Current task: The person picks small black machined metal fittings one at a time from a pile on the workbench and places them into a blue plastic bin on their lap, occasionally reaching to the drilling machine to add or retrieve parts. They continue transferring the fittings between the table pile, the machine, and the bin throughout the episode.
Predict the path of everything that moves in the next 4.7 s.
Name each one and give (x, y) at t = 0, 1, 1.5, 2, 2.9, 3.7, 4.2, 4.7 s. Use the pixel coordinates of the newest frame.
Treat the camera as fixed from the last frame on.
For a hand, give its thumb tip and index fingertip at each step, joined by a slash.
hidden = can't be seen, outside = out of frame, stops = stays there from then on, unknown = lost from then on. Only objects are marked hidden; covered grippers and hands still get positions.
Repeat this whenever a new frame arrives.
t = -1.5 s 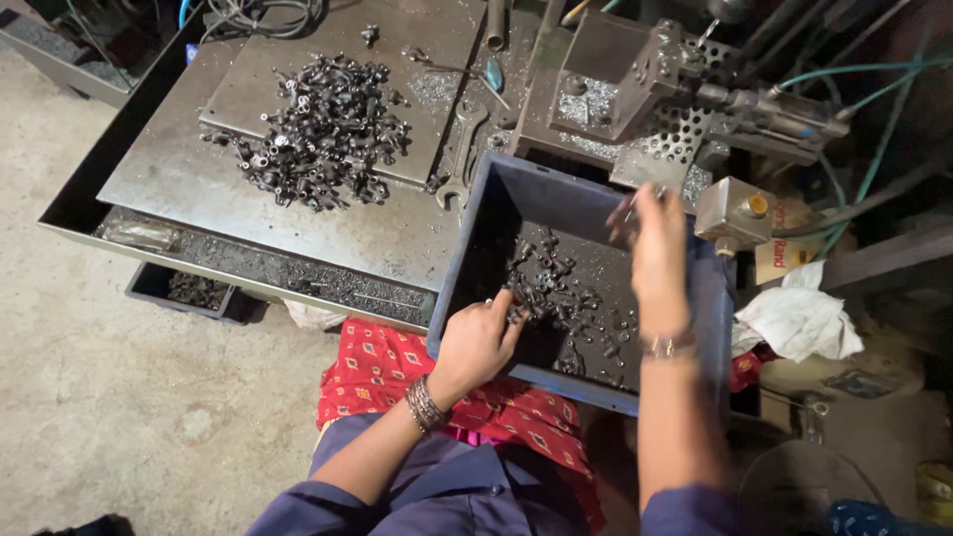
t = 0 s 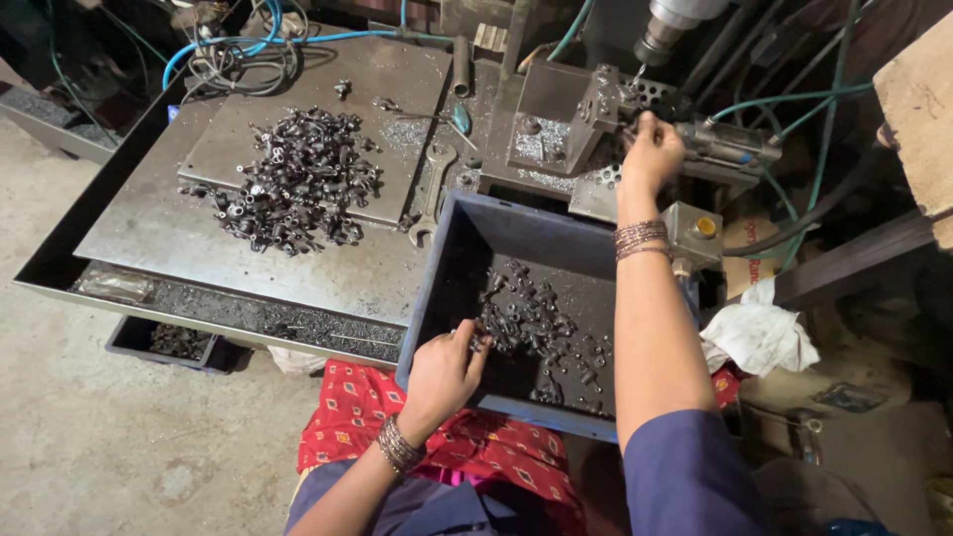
left hand: (486, 342)/(472, 336) (485, 340)/(472, 329) (486, 345)/(472, 337) (488, 343)/(474, 336) (296, 511)/(287, 514) (338, 498)/(329, 496) unknown
right hand: (648, 100)/(641, 105) (629, 113)/(623, 107) (732, 243)/(713, 222) (723, 245)/(702, 221) (606, 498)/(609, 485) (599, 493)/(605, 480) unknown

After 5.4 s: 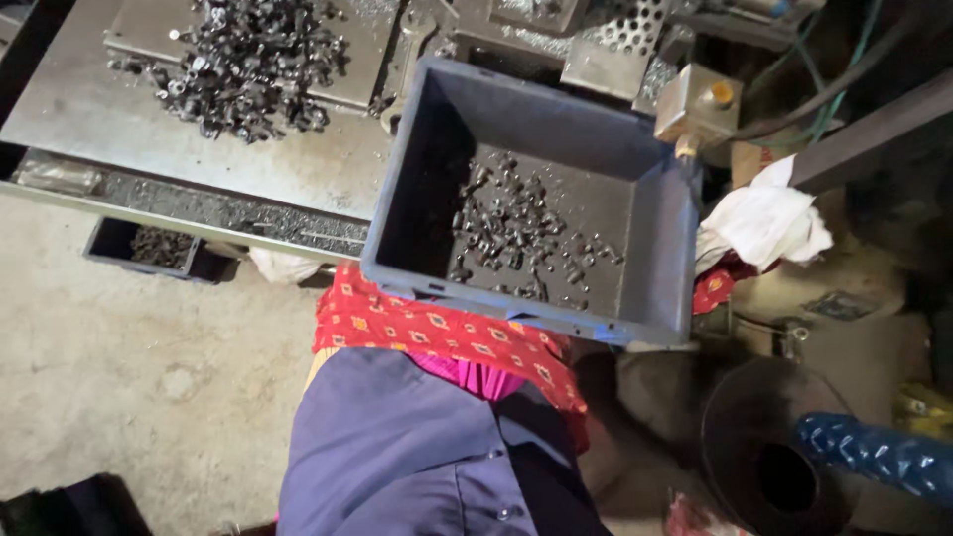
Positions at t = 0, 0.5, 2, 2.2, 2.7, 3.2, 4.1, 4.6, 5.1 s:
few black metal fittings: hidden (628, 343) (622, 33) (629, 14) (570, 132) (514, 245) (632, 6) hidden hidden
left hand: (277, 470)/(270, 461) (267, 299)/(250, 284) (503, 245)/(482, 226) (505, 245)/(492, 223) (506, 244)/(505, 219) (494, 247)/(497, 217) (496, 244)/(496, 215) (495, 243)/(491, 211) (489, 235)/(485, 203)
right hand: (561, 477)/(564, 459) (599, 347)/(606, 321) outside outside (579, 154)/(582, 173) (513, 235)/(501, 231) outside (738, 141)/(725, 101) (730, 139)/(716, 101)

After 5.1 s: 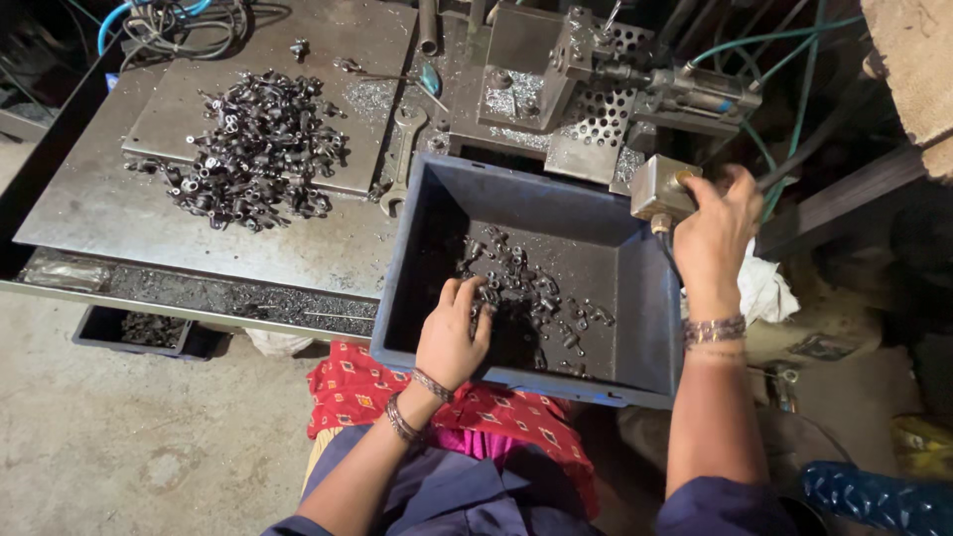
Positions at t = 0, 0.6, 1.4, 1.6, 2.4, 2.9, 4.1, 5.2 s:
few black metal fittings: hidden hidden (503, 327) (502, 322) (503, 327) (503, 326) (503, 327) (609, 129)
left hand: (485, 310)/(480, 280) (490, 315)/(473, 262) (490, 312)/(493, 303) (483, 311)/(490, 299) (492, 316)/(497, 304) (492, 317)/(497, 306) (493, 316)/(496, 302) (481, 308)/(470, 276)
right hand: (697, 213)/(681, 182) (492, 345)/(494, 313) (492, 341)/(499, 314) (492, 339)/(496, 311) (496, 341)/(497, 322) (496, 340)/(498, 320) (497, 339)/(497, 317) (627, 96)/(611, 114)

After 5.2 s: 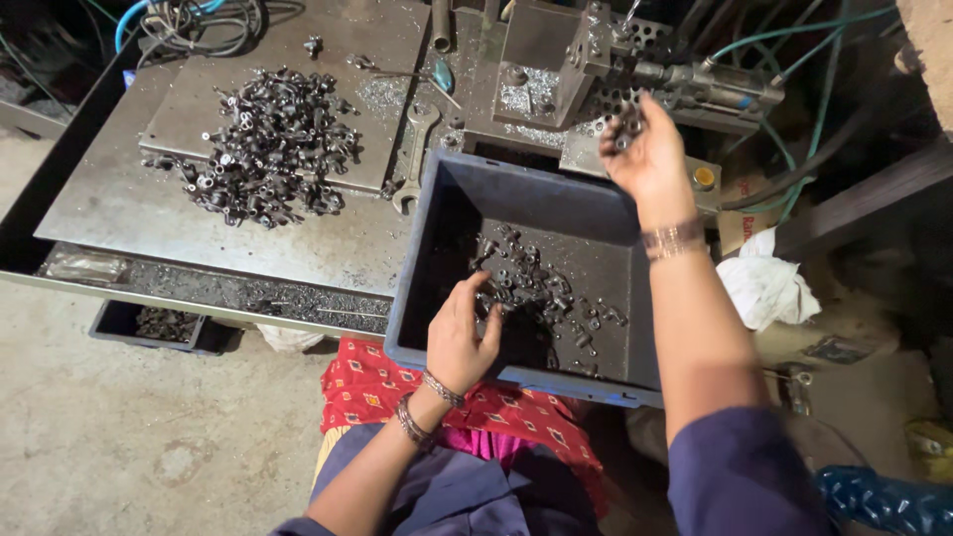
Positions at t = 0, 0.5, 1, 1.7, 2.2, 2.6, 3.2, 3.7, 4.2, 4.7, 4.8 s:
handful of black metal fittings: hidden hidden hidden hidden hidden hidden hidden (337, 179) (315, 175) (354, 205) (401, 230)
few black metal fittings: (625, 127) (630, 117) (639, 88) hidden hidden hidden hidden hidden hidden hidden hidden
left hand: (495, 306)/(484, 274) (500, 308)/(496, 288) (502, 311)/(499, 290) (503, 310)/(500, 292) (505, 312)/(504, 299) (479, 309)/(471, 282) (355, 193)/(343, 155) (366, 179)/(347, 150) (304, 159)/(298, 146) (338, 178)/(352, 158) (382, 206)/(402, 193)
right hand: (645, 93)/(628, 111) (626, 84)/(629, 100) (639, 73)/(651, 64) (704, 149)/(708, 119) (725, 200)/(706, 182) (604, 312)/(598, 276) (580, 335)/(570, 312) (578, 337)/(569, 318) (574, 331)/(563, 314) (569, 320)/(561, 305) (562, 316)/(557, 298)

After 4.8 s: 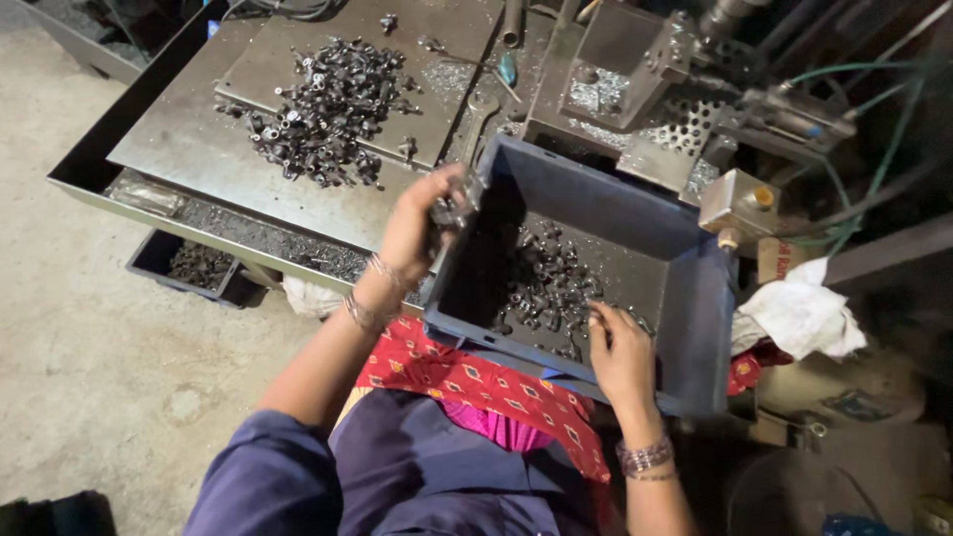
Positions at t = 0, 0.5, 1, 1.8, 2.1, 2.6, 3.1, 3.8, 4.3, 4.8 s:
handful of black metal fittings: (451, 208) (532, 286) (502, 259) (530, 311) hidden hidden hidden hidden hidden hidden
small bunch of black metal fittings: hidden (577, 282) (632, 300) (626, 322) (620, 319) (632, 284) (676, 117) (709, 96) (699, 115) hidden
left hand: (439, 181)/(459, 172) (530, 254)/(556, 257) (518, 252)/(522, 245) (543, 331)/(535, 305) (545, 313)/(535, 291) (547, 308)/(543, 276) stops
right hand: (595, 317)/(593, 299) (601, 276)/(596, 269) (631, 302)/(637, 283) (646, 308)/(622, 307) (641, 305)/(616, 303) (658, 262)/(640, 269) (708, 70)/(687, 85) (711, 92)/(726, 73) (717, 100)/(717, 90) (774, 231)/(760, 206)

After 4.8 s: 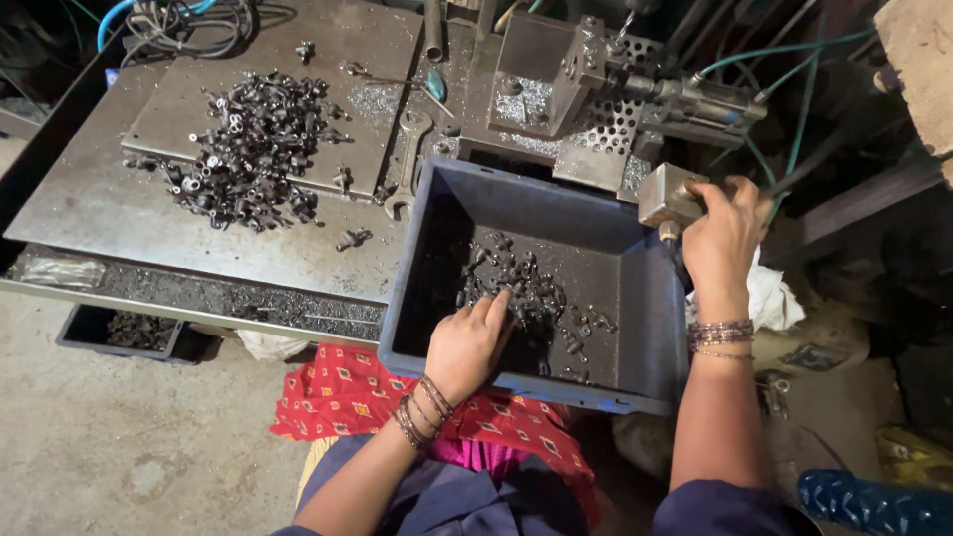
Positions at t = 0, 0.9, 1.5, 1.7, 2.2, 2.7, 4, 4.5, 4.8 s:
small bunch of black metal fittings: hidden hidden (539, 304) (543, 309) (538, 320) (529, 321) (527, 316) (584, 240) (613, 137)
left hand: (508, 324)/(504, 289) (531, 343)/(504, 275) (506, 327)/(508, 301) (509, 328)/(509, 302) (508, 324)/(498, 319) (506, 320)/(498, 313) (501, 331)/(505, 302) stops
right hand: (709, 214)/(692, 191) (515, 341)/(512, 307) (539, 310)/(537, 292) (537, 315)/(540, 296) (529, 325)/(532, 313) (517, 329)/(511, 309) (520, 323)/(517, 314) (597, 216)/(583, 220) (631, 103)/(617, 119)

